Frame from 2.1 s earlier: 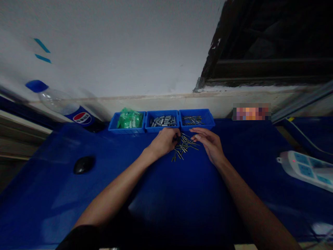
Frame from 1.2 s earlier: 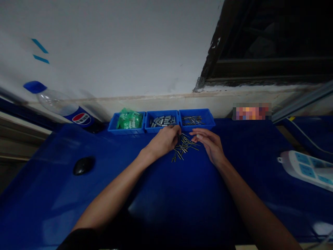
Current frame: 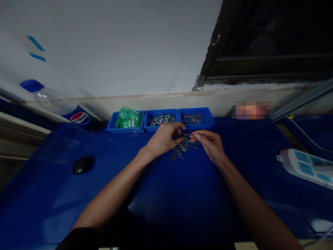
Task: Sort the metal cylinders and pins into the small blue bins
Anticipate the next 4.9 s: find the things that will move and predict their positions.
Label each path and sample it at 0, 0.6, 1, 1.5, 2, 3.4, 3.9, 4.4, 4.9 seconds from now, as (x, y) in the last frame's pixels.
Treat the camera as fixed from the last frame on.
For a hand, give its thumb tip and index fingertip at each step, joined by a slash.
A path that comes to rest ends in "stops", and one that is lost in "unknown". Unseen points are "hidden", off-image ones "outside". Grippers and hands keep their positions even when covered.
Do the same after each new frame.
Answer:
left hand: (182, 140)/(185, 132) (171, 147)/(180, 140) (175, 138)/(182, 132) (181, 138)/(184, 131) (169, 152)/(176, 144) (183, 137)/(184, 135) (162, 146)/(173, 141) (185, 138)/(186, 137) (182, 139)/(185, 134)
right hand: (195, 135)/(194, 133) (198, 134)/(195, 127) (196, 134)/(193, 129) (191, 139)/(189, 137) (199, 133)/(196, 125) (192, 137)/(192, 134) (194, 136)/(194, 125) (191, 137)/(190, 132) (193, 138)/(192, 136)

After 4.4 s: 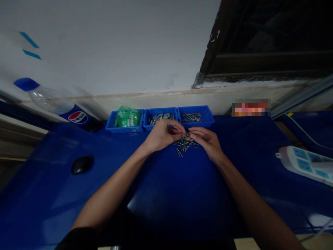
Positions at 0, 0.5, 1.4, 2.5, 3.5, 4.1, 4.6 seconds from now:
left hand: (184, 136)/(185, 135) (181, 137)/(184, 132) (176, 147)/(181, 151) (188, 136)/(188, 137) (163, 151)/(172, 149) (159, 149)/(171, 145) (177, 137)/(186, 137)
right hand: (190, 136)/(189, 131) (192, 137)/(191, 135) (198, 131)/(195, 123) (192, 137)/(191, 132) (197, 132)/(195, 125) (198, 132)/(194, 125) (194, 133)/(191, 129)

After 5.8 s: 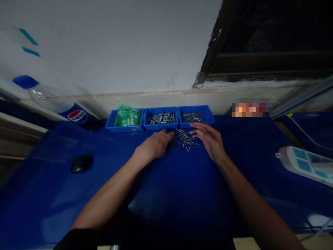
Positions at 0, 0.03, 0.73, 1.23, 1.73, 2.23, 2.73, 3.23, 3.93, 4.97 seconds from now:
bunch of thin metal pins: (196, 133) (196, 133) (196, 133) (196, 133) (188, 139) (189, 139) (192, 134) (196, 132) stops
left hand: (159, 147)/(171, 141) (159, 146)/(171, 140) (158, 151)/(170, 138) (175, 138)/(183, 132) (182, 133)/(186, 127) (182, 133)/(184, 126) (182, 134)/(184, 126) (158, 137)/(168, 134) (166, 137)/(173, 136) (172, 145)/(174, 143)
right hand: (197, 132)/(195, 124) (197, 132)/(194, 125) (198, 132)/(194, 126) (197, 132)/(194, 127) (184, 144)/(187, 138) (185, 143)/(187, 138) (191, 136)/(190, 133) (195, 135)/(196, 121) (195, 135)/(194, 124) (196, 135)/(193, 127)

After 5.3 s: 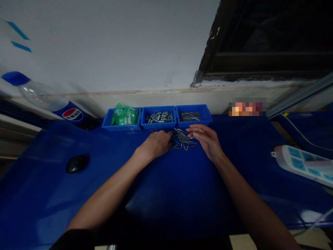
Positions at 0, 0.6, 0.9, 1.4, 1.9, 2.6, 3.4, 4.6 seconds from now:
bunch of thin metal pins: (193, 134) (193, 134) (193, 135) (193, 135) (193, 135) (193, 135) (186, 138) (194, 134)
left hand: (170, 143)/(169, 141) (169, 142)/(168, 139) (165, 140)/(163, 138) (153, 135)/(156, 137) unknown
right hand: (193, 134)/(191, 127) (193, 134)/(191, 127) (194, 134)/(191, 128) (193, 135)/(191, 129) (193, 135)/(191, 129) (192, 134)/(190, 130) (186, 139)/(183, 137) (193, 132)/(190, 127)

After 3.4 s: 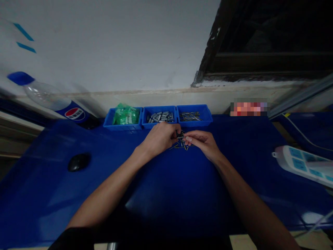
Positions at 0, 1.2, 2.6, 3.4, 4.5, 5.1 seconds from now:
bunch of thin metal pins: (187, 138) (194, 133) stops
left hand: (175, 139)/(180, 136) (169, 136)/(174, 135) (172, 147)/(176, 143) (173, 134)/(181, 131) (172, 143)/(178, 141) (176, 135)/(182, 134)
right hand: (186, 139)/(184, 136) (193, 132)/(190, 127) (191, 134)/(192, 118) (191, 133)/(190, 126) (193, 132)/(193, 123) (194, 131)/(192, 125)

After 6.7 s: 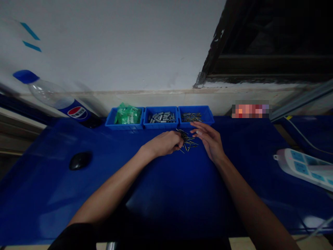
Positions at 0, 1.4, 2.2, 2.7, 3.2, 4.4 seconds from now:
left hand: (175, 147)/(180, 151) (179, 136)/(186, 136) (176, 136)/(186, 133) (186, 131)/(190, 130) (186, 135)/(184, 133) (171, 141)/(178, 139)
right hand: (196, 132)/(195, 123) (195, 134)/(194, 122) (195, 133)/(192, 127) (193, 133)/(191, 129) (191, 135)/(191, 132) (197, 132)/(194, 125)

